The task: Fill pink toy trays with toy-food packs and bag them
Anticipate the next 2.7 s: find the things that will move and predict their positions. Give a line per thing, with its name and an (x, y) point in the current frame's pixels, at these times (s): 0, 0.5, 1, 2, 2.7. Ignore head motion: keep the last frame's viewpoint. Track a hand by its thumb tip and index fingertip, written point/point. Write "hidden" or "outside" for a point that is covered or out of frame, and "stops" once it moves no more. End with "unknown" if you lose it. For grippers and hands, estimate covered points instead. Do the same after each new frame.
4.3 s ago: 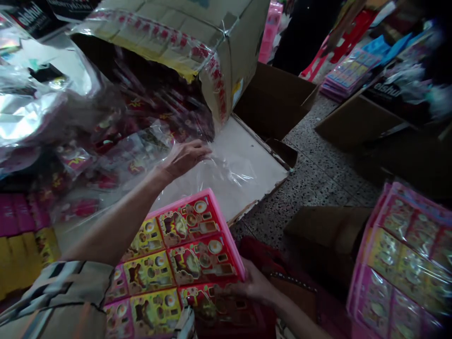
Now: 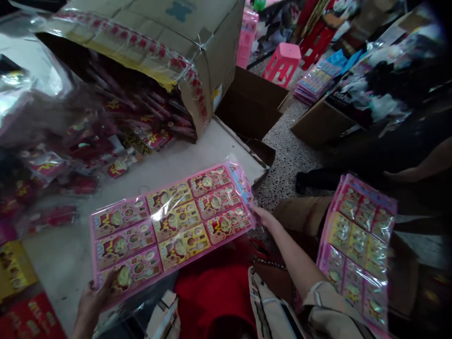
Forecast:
pink tray filled with toy-food packs: (177, 221) (174, 226) (171, 231) (164, 220) (171, 216)
clear plastic bag: (177, 218) (175, 235) (171, 231) (164, 220) (173, 217)
right hand: (250, 202)/(252, 209) (260, 224)/(262, 224) (228, 217)/(229, 214) (167, 279)/(157, 269) (144, 324)/(143, 326)

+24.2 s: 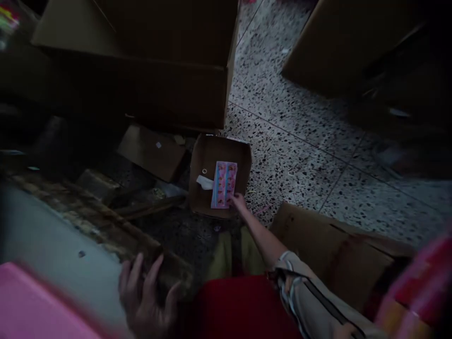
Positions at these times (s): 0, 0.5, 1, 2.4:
right hand: (230, 191)/(231, 195) (224, 180)/(230, 179) (233, 183)/(234, 185) unknown

